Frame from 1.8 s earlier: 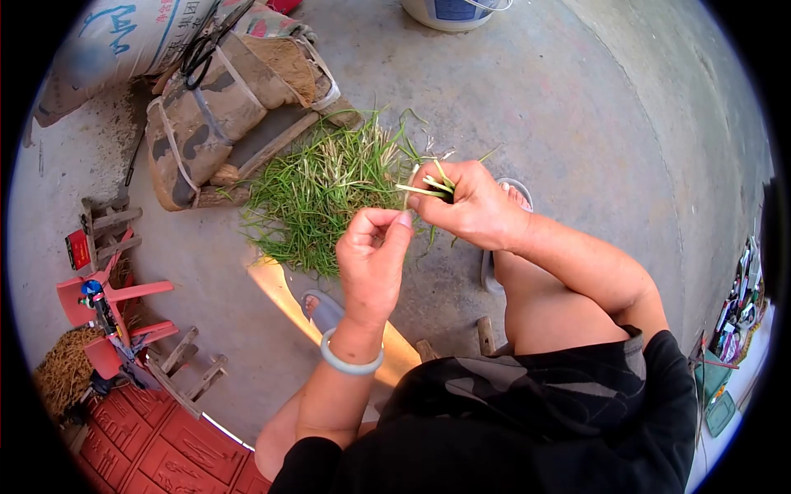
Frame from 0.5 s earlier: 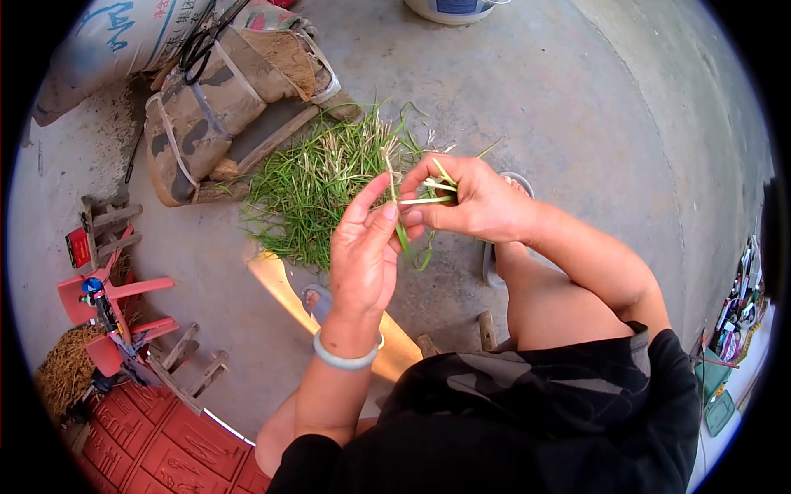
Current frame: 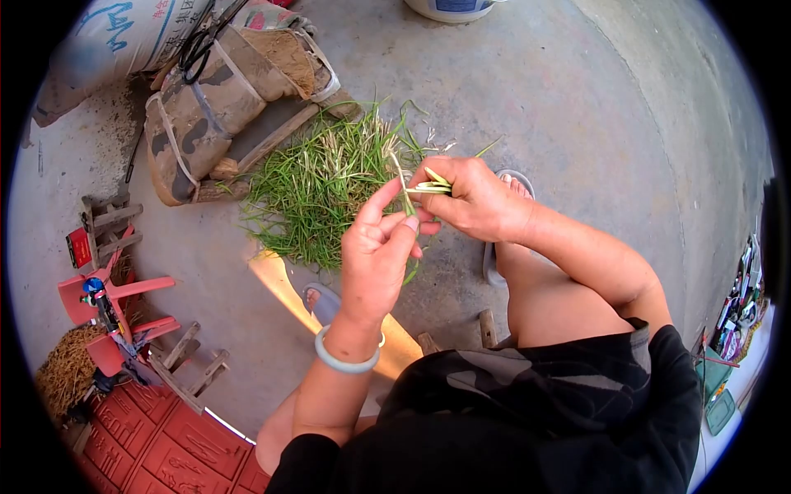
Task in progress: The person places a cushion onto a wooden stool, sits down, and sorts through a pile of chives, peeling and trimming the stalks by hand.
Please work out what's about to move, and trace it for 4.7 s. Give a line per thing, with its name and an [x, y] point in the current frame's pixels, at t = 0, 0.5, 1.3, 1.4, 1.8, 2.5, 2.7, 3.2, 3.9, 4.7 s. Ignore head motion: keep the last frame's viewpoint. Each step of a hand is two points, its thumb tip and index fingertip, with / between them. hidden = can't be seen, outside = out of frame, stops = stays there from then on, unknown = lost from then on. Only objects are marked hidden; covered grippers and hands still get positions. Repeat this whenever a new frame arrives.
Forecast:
bunch of trimmed chives: [441, 186] [452, 196] [459, 153] [465, 140] [472, 128] [446, 175] [448, 177] [449, 182] [453, 159] [456, 156]
single chive stalk: [409, 210] [406, 216] [411, 212] [411, 208] [395, 201] [410, 197] [411, 200] [410, 207] [396, 214] [394, 217]
left hand: [411, 218]/[399, 183] [404, 211]/[408, 198] [407, 216]/[417, 204] [408, 214]/[416, 204] [391, 210]/[400, 203] [405, 208]/[413, 204] [403, 212]/[416, 211] [404, 215]/[419, 222] [391, 208]/[409, 211] [389, 197]/[408, 201]
right hand: [421, 201]/[419, 200] [425, 204]/[417, 190] [434, 156]/[435, 162] [439, 144]/[442, 151] [448, 135]/[464, 137] [411, 193]/[418, 199] [414, 199]/[420, 205] [418, 200]/[424, 206] [432, 173]/[429, 169] [417, 173]/[410, 162]

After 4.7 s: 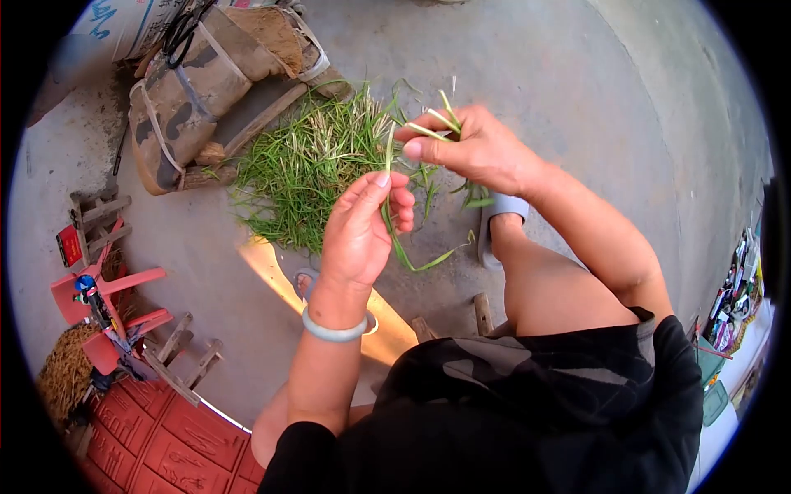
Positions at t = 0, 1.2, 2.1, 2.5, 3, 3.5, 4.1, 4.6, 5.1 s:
bunch of trimmed chives: [454, 132] [485, 102] [492, 96] [494, 104] [486, 108] [484, 110] [461, 150] [485, 128] [445, 135]
single chive stalk: [387, 198] [437, 138] [440, 129] [428, 146] [432, 124] [440, 124] hidden hidden hidden
single chive stalk: hidden hidden hidden hidden hidden hidden [242, 196] [325, 182] [399, 181]
left hand: [382, 176]/[402, 180] [415, 204]/[424, 202] [416, 209]/[432, 209] [387, 184]/[398, 184] [319, 185]/[316, 183] [288, 183]/[285, 185] [214, 198]/[207, 195] [316, 174]/[318, 163] [393, 172]/[398, 166]
right hand: [412, 150]/[404, 139] [459, 63]/[450, 80] [467, 54]/[456, 70] [472, 65]/[455, 79] [478, 50]/[456, 69] [482, 49]/[457, 78] [428, 164]/[417, 158] [441, 132]/[425, 135] [408, 135]/[390, 153]

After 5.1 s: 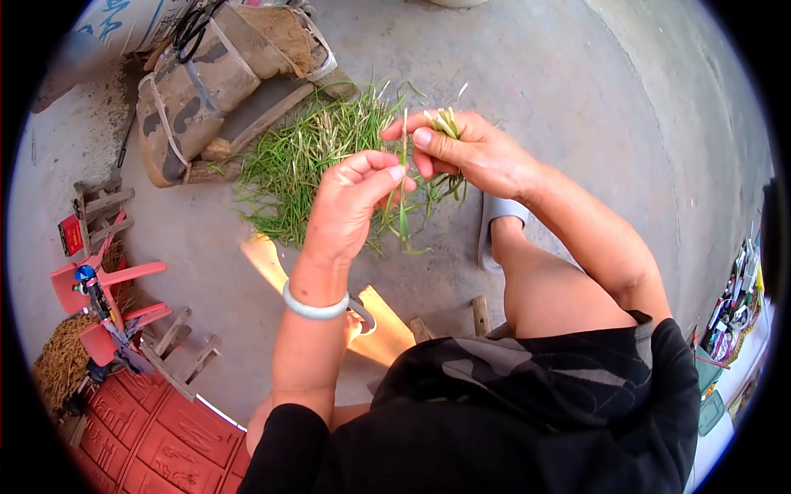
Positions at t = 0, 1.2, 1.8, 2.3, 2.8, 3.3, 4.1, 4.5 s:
bunch of trimmed chives: [449, 136] [442, 143] [437, 145] [447, 140] [447, 149] [443, 151] stops
single chive stalk: [403, 179] [398, 167] [401, 169] [391, 162] [405, 163] [406, 167] [410, 167] [412, 171]
left hand: [397, 170]/[402, 165] [395, 178]/[398, 177] [399, 180]/[403, 177] [387, 175]/[394, 174] [400, 179]/[409, 178] [402, 179]/[410, 182] [404, 181]/[414, 184] [405, 180]/[419, 184]
right hand: [413, 134]/[395, 152] [414, 164]/[419, 168] [421, 160]/[429, 162] [416, 156]/[429, 164] [411, 161]/[418, 168] [414, 165]/[418, 169] [421, 167]/[423, 173] [427, 170]/[426, 167]

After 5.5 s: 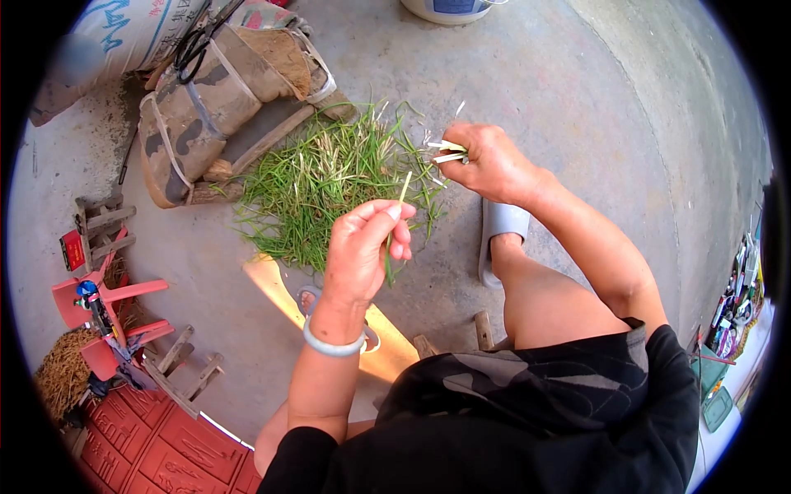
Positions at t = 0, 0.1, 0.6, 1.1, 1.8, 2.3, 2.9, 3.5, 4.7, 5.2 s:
bunch of trimmed chives: [456, 153] [457, 153] [448, 170] [444, 179] [445, 157] [459, 160] [484, 139] [475, 145] [534, 132] [552, 132]
single chive stalk: [395, 216] [393, 215] [397, 209] [408, 200] [396, 199] [427, 173] [453, 160] [445, 165] [521, 127] [546, 121]
left hand: [394, 208]/[410, 211] [391, 204]/[408, 207] [390, 198]/[411, 202] [400, 202]/[418, 213] [390, 196]/[409, 203] [421, 193]/[434, 202] [431, 219]/[435, 219] [448, 232]/[448, 233] [432, 202]/[421, 184] [342, 206]/[325, 199]
right hand: [452, 162]/[449, 151] [451, 159]/[446, 151] [414, 183]/[415, 187] [414, 196]/[418, 206] [424, 162]/[428, 160] [433, 133]/[427, 149] [464, 98]/[453, 113] [453, 102]/[443, 120] [535, 96]/[514, 107] [558, 89]/[541, 98]

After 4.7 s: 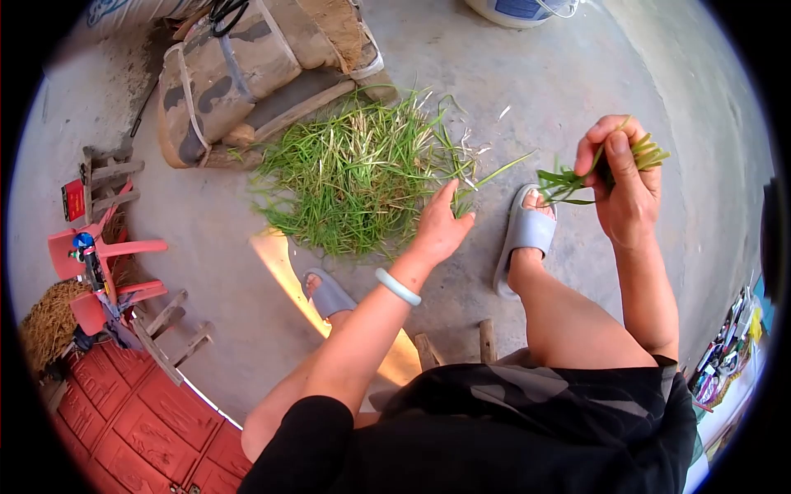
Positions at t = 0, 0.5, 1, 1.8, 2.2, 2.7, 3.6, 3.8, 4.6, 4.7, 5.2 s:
bunch of trimmed chives: [608, 167] [617, 167] [595, 167] [580, 171] [584, 168] [576, 177] [583, 176] [585, 183] [521, 173] [520, 171] [511, 167]
single chive stalk: [597, 158] [614, 155] [591, 151] [574, 154] [580, 152] hidden hidden hidden hidden hidden hidden
handful of untrimmed chives: hidden [363, 160] [372, 161] [343, 168] [314, 185] [320, 163] hidden hidden hidden hidden hidden
single chive stalk: hidden hidden hidden hidden hidden hidden [301, 166] [263, 180] [469, 187] [474, 191] [470, 219]
left hand: [466, 205]/[458, 185] [369, 192]/[352, 182] [373, 210]/[367, 190] [335, 199]/[326, 188] [312, 216]/[307, 208] [332, 181]/[333, 175] [307, 168]/[304, 170] [267, 177]/[261, 176] [472, 196]/[464, 193] [474, 198]/[467, 194] [476, 210]/[476, 205]
right hand: [618, 132]/[594, 136] [631, 127]/[614, 131] [608, 121]/[590, 129] [586, 121]/[568, 133] [592, 117]/[570, 122] [590, 132]/[570, 139] [592, 123]/[573, 131] [591, 129]/[569, 135] [480, 179]/[481, 181] [482, 179]/[485, 185] [499, 172]/[502, 173]

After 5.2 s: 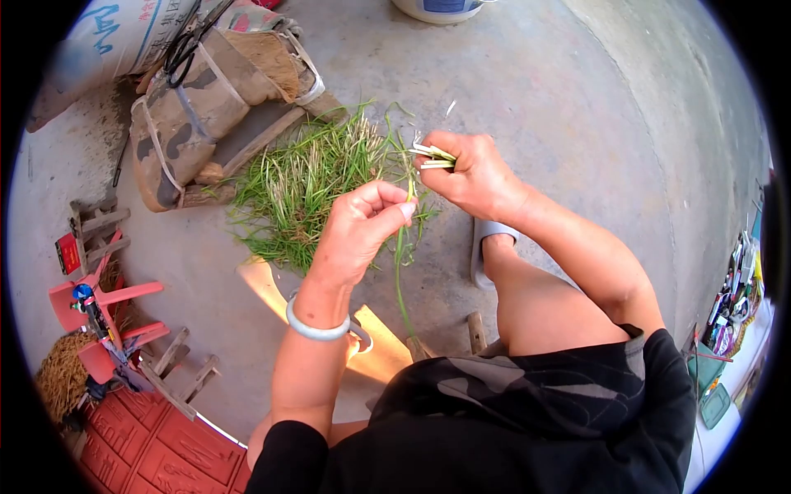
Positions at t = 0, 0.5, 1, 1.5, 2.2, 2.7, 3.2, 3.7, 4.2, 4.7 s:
bunch of trimmed chives: [440, 159] [458, 139] [448, 167] [449, 172] [448, 180] [447, 181] [443, 185] [442, 184] [444, 175] [461, 140]
single chive stalk: [407, 216] [386, 205] [408, 192] [402, 198] [406, 194] [410, 196] [409, 195] [410, 195] [397, 199] [390, 198]
left hand: [408, 207]/[409, 203] [384, 208]/[388, 200] [403, 198]/[412, 198] [397, 199]/[412, 207] [402, 200]/[411, 207] [406, 203]/[413, 211] [406, 203]/[411, 210] [408, 202]/[415, 210] [388, 201]/[404, 212] [380, 199]/[399, 209]
right hand: [429, 167]/[432, 168] [433, 153]/[437, 153] [413, 183]/[420, 191] [413, 188]/[414, 196] [419, 191]/[420, 199] [424, 193]/[426, 199] [425, 199]/[425, 199] [428, 198]/[428, 196] [441, 177]/[436, 168] [449, 150]/[442, 143]

